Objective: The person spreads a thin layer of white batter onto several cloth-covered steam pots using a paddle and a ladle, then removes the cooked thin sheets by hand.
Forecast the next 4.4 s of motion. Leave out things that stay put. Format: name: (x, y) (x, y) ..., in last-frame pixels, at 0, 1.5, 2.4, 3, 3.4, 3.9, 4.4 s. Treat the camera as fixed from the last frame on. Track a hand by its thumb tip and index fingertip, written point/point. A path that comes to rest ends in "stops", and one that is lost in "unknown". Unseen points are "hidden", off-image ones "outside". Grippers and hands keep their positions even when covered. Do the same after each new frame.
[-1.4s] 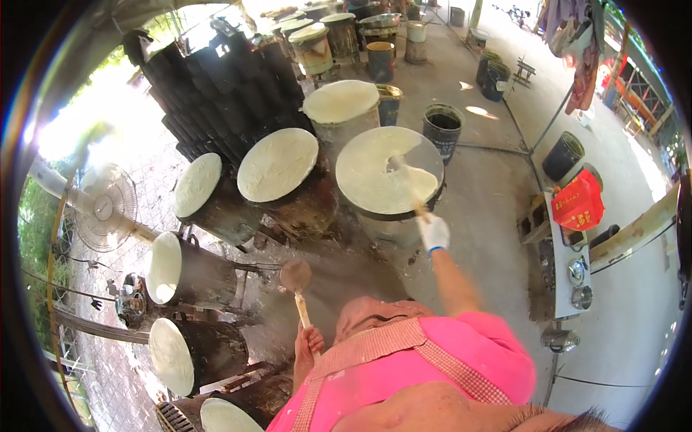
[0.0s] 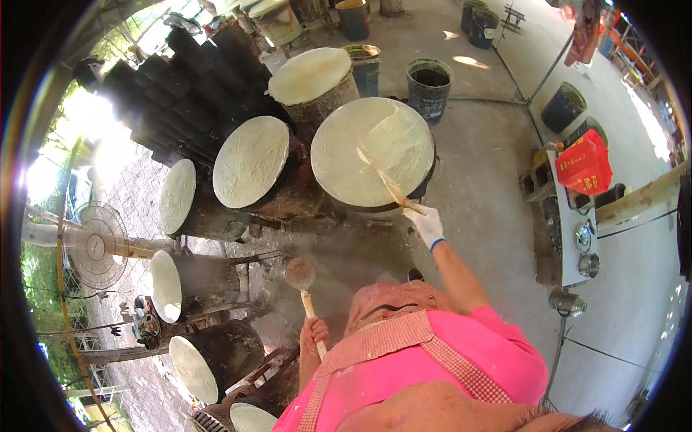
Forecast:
ladle with wooden handle: (306, 297) (296, 260) (329, 406) (324, 389) (335, 390) (307, 394) (295, 406)
long wooden paddle: (387, 180) (327, 225) (253, 375) (276, 396) (280, 418) outside (211, 419)
thin round cooked sheet: (253, 419) (253, 419) (253, 419) (253, 419) outside outside (210, 431)
left hand: (312, 318)/(310, 329) (298, 269)/(300, 270) (336, 402)/(338, 401) (333, 379)/(326, 375) (336, 381)/(339, 377) (306, 383)/(303, 382) (292, 398)/(289, 401)
right hand: (413, 209)/(412, 205) (376, 256)/(379, 242) (253, 349)/(247, 342) (239, 371)/(237, 379) (245, 414)/(247, 417) outside (185, 408)/(184, 408)

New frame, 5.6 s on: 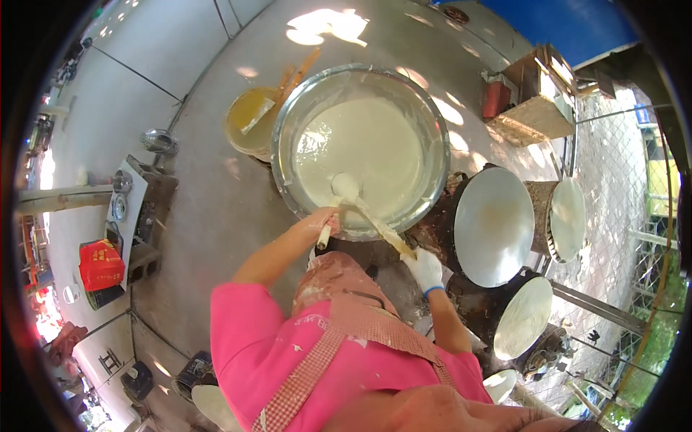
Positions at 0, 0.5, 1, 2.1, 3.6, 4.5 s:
ladle with wooden handle: (335, 207) (301, 86) (352, 173) (510, 200) (412, 220) (375, 257)
long wooden paddle: (384, 231) (489, 149) (428, 233) (521, 279) (503, 237) (520, 220)
left hand: (338, 210)/(334, 213) (288, 165)/(288, 149) (330, 188)/(309, 217) (481, 207)/(499, 191) (394, 251)/(396, 222) (367, 294)/(366, 269)
right hand: (404, 256)/(414, 257) (490, 243)/(504, 224) (436, 285)/(438, 275) (498, 304)/(501, 298) (500, 274)/(495, 269) (527, 249)/(523, 244)

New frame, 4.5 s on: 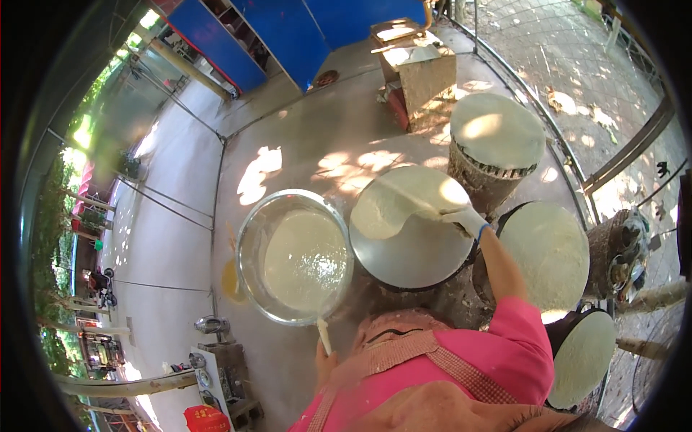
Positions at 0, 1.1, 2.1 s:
ladle with wooden handle: (322, 324) (312, 338) (284, 350)
long wooden paddle: (416, 201) (447, 273) (423, 284)
left hand: (333, 353)/(323, 335) (318, 369)/(309, 353) (288, 374)/(287, 374)
right hand: (451, 213)/(448, 212) (491, 281)/(487, 281) (423, 319)/(430, 314)

